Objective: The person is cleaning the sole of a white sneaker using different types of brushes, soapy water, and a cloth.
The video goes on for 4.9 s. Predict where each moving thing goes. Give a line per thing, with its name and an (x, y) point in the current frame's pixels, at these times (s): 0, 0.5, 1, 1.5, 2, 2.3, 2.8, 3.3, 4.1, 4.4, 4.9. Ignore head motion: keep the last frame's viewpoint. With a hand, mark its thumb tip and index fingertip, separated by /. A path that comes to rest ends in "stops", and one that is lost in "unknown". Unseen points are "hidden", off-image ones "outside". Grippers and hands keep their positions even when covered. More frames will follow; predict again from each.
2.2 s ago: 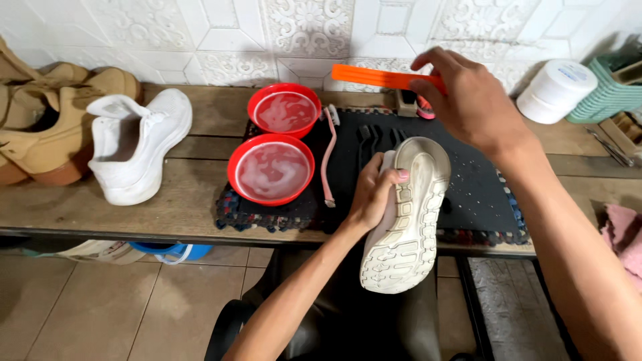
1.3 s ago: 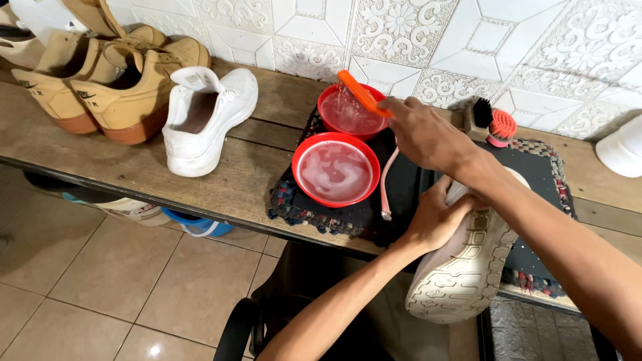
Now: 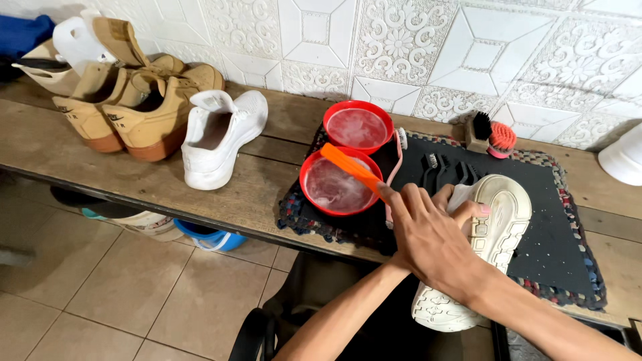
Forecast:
white sneaker: (476, 249) (472, 255) (467, 255) (481, 258) (465, 289) (448, 308) (430, 317) (433, 320) (432, 319) (432, 321) (431, 312)
orange long-handled brush: (376, 185) (384, 163) (474, 143) (636, 205) (587, 218) (584, 243) (552, 269) (525, 294) (604, 250) (547, 274) (513, 277)
left hand: (441, 215)/(417, 219) (443, 211)/(412, 214) (480, 208)/(460, 207) (491, 225)/(480, 215) (490, 273)/(486, 249) (473, 295)/(471, 265) (457, 307)/(457, 276) (461, 310)/(456, 282) (449, 303)/(451, 274) (461, 291)/(453, 270) (468, 276)/(455, 262)
right hand: (400, 227)/(378, 205) (406, 199)/(390, 175) (499, 179)/(491, 147) (601, 175)/(619, 207) (582, 187)/(590, 222) (586, 210)/(593, 249) (550, 234)/(562, 269) (512, 260)/(529, 300) (607, 222)/(619, 264) (542, 245)/(548, 280) (500, 247)/(508, 282)

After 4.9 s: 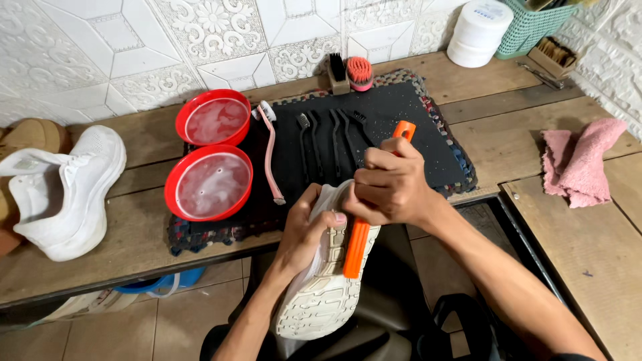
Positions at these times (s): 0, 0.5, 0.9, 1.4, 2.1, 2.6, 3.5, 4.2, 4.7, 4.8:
white sneaker: (326, 263) (328, 259) (328, 259) (325, 259) (336, 253) (326, 257) (337, 231) (342, 232) (333, 241) (336, 241)
orange long-handled brush: (373, 201) (392, 167) (379, 187) (387, 181) (408, 147) (383, 174) (241, 172) (235, 162) (408, 122) (393, 146)
left hand: (342, 217)/(336, 207) (341, 208)/(335, 199) (342, 207)/(334, 201) (337, 203)/(330, 197) (343, 203)/(332, 197) (337, 199)/(337, 196) (303, 168)/(320, 167) (317, 167)/(336, 158) (327, 180)/(321, 193) (331, 179)/(336, 190)
right hand: (351, 179)/(374, 206) (379, 143)/(401, 167) (362, 168)/(387, 194) (372, 158)/(394, 185) (399, 121)/(413, 149) (369, 153)/(389, 177) (238, 178)/(237, 171) (253, 169)/(238, 156) (368, 107)/(405, 129) (358, 128)/(390, 152)

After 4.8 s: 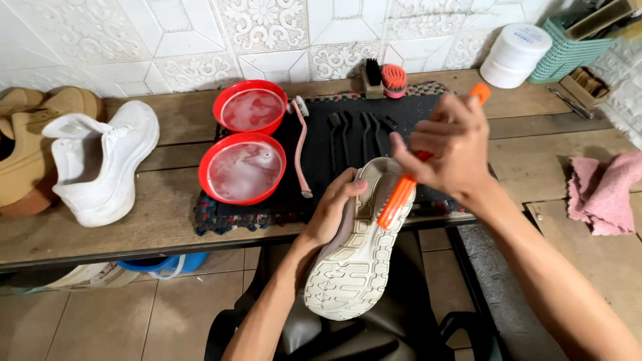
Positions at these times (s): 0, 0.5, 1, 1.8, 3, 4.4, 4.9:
orange long-handled brush: (428, 155) (423, 158) (407, 193) (444, 137) (407, 181) (409, 179) (422, 165)
left hand: (364, 180)/(366, 191) (369, 186)/(370, 192) (364, 178)/(364, 195) (368, 180)/(361, 191) (354, 174)/(356, 187) (352, 177)/(353, 188) (350, 175)/(350, 184)
right hand: (397, 134)/(424, 160) (397, 134)/(414, 165) (367, 175)/(394, 199) (415, 108)/(437, 142) (379, 160)/(404, 189) (381, 150)/(403, 188) (405, 135)/(417, 176)

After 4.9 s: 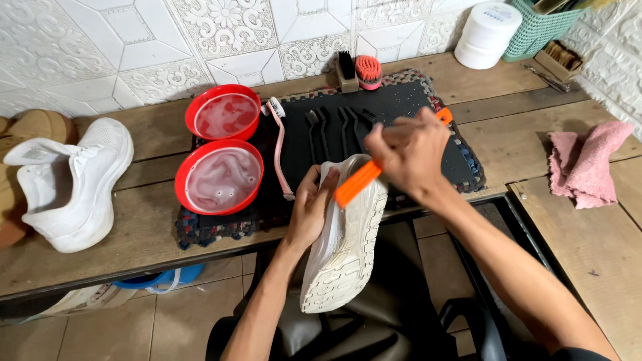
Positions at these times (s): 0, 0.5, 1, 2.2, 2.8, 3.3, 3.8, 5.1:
white sneaker: (344, 237) (346, 236) (345, 238) (345, 234) (345, 231) (356, 230) (385, 242) (338, 208)
orange long-handled brush: (391, 157) (397, 138) (403, 121) (395, 136) (433, 122) (442, 137) stops
pink cloth: (586, 164) (586, 164) (586, 164) (586, 164) (586, 164) (593, 156) (447, 154) (398, 257)
left hand: (330, 172)/(332, 181) (330, 173)/(332, 185) (332, 173)/(335, 187) (325, 171)/(329, 182) (321, 168)/(330, 180) (325, 163)/(332, 191) (364, 168)/(377, 175) (313, 160)/(315, 142)
right hand: (380, 127)/(396, 167) (387, 112)/(394, 148) (387, 96)/(401, 129) (373, 108)/(396, 141) (439, 133)/(439, 125) (597, 150)/(594, 177) (420, 181)/(405, 148) (409, 294)/(373, 275)

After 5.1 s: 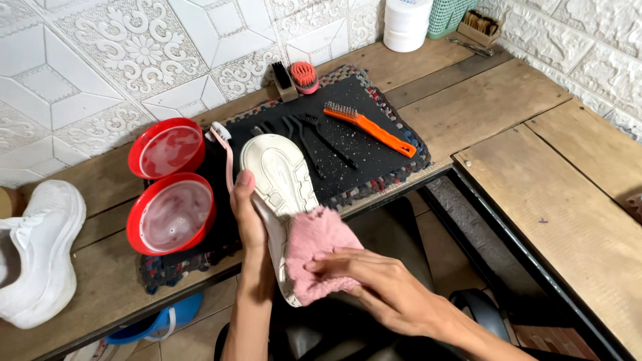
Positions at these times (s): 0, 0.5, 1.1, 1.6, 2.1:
white sneaker: (286, 216) (299, 212) (273, 217) (266, 222) (266, 222)
pink cloth: (321, 256) (369, 183) (403, 269) (396, 235) (372, 294)
left hand: (246, 177)/(250, 157) (247, 171)/(269, 150) (205, 195)/(235, 152) (228, 195)/(255, 158) (216, 196)/(249, 156)
right hand: (347, 287)/(318, 276) (399, 221)/(383, 188) (394, 239)/(391, 260) (409, 224)/(386, 212) (383, 285)/(368, 286)

